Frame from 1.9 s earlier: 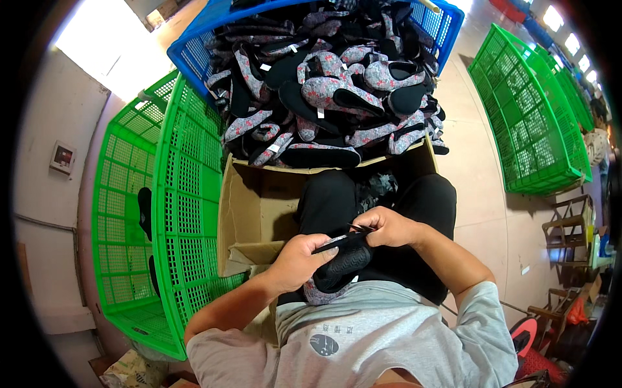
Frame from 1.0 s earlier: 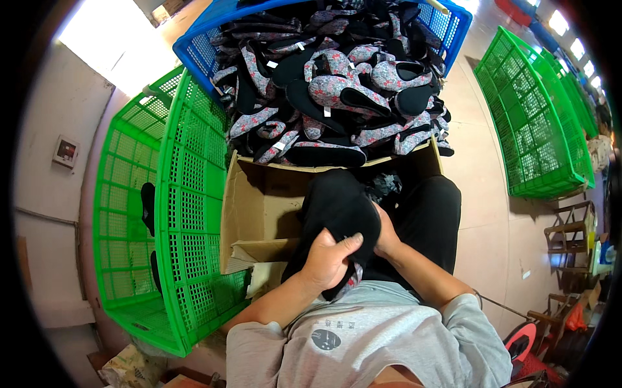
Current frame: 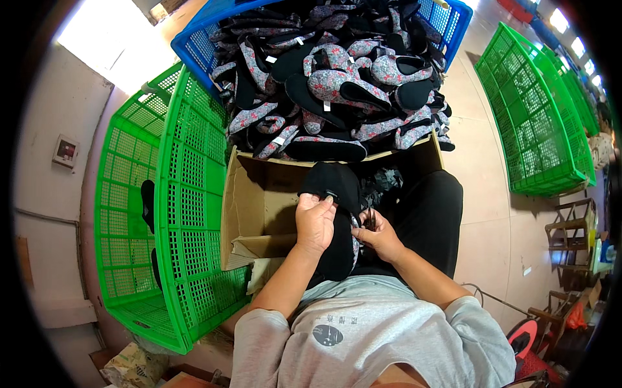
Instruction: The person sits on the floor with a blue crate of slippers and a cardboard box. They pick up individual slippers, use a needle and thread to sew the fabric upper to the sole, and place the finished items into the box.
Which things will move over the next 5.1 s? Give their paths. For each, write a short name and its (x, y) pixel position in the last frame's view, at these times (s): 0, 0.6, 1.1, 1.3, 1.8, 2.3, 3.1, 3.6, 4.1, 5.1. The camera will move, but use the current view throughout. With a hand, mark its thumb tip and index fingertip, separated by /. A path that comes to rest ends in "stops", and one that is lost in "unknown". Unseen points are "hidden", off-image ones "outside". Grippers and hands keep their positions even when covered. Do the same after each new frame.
floral slipper with black sole: (339, 231) (337, 231) (345, 235) (344, 245) (342, 221) (308, 197) (315, 204) (308, 198) (311, 203) (315, 203)
small black thread snips: (370, 219) (366, 218) (365, 222) (362, 225) (373, 216) (371, 216) (380, 204) (379, 203) (374, 207) (385, 191)
left hand: (332, 197)/(322, 179) (309, 215)/(301, 197) (336, 238)/(333, 227) (337, 248)/(332, 238) (324, 219)/(313, 228) (282, 184)/(276, 190) (326, 203)/(322, 192) (325, 207)/(321, 200) (332, 214)/(329, 205) (333, 213)/(329, 203)
right hand: (352, 232)/(361, 222) (355, 228)/(355, 219) (351, 231)/(349, 218) (350, 234)/(349, 224) (357, 223)/(359, 218) (350, 229)/(352, 202) (360, 210)/(363, 198) (360, 207)/(358, 195) (355, 207)/(357, 196) (392, 181)/(384, 179)

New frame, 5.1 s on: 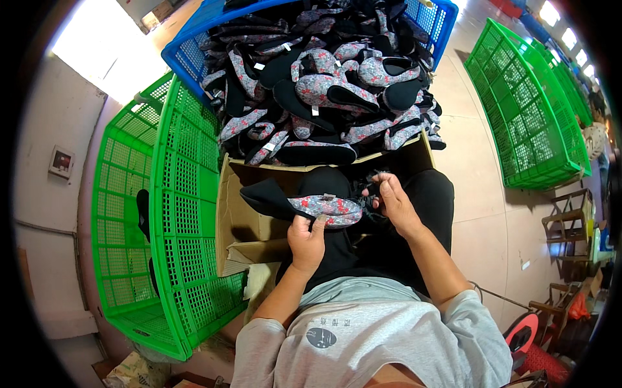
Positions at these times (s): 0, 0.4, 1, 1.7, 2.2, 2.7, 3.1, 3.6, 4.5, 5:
floral slipper with black sole: (305, 207) (303, 209) (304, 220) (305, 222) (305, 222) (306, 223) (305, 220) (374, 188) (338, 222) (334, 206)
small black thread snips: (374, 192) (372, 219) (363, 213) (363, 210) (362, 207) (371, 202) (360, 204) (417, 191) (349, 224) (336, 200)
left hand: (324, 216)/(320, 207) (323, 216)/(318, 208) (333, 223)/(328, 217) (335, 224)/(330, 218) (336, 225)/(331, 219) (338, 226)/(332, 219) (337, 228)/(331, 222) (369, 188)/(368, 170) (324, 214)/(327, 214) (321, 201)/(315, 202)
right hand: (381, 182)/(373, 180) (373, 228)/(370, 213) (360, 218)/(362, 214) (361, 215)/(365, 211) (358, 211)/(365, 210) (375, 194)/(376, 197) (365, 201)/(365, 205) (402, 195)/(407, 180) (342, 235)/(344, 216) (328, 207)/(340, 202)

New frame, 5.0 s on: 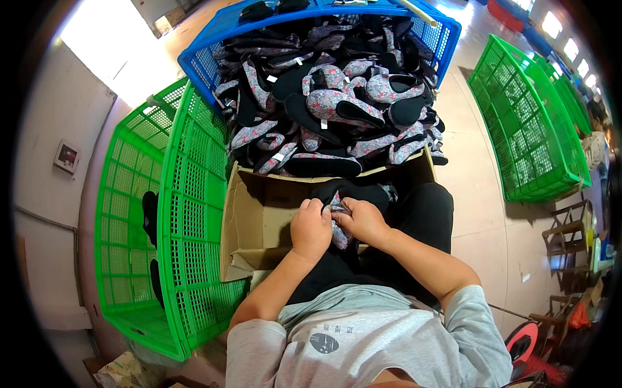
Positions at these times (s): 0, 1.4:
small black thread snips: (341, 210) (345, 187)
left hand: (327, 209)/(321, 211) (335, 223)/(326, 223)
right hand: (333, 215)/(345, 212) (335, 188)/(344, 192)

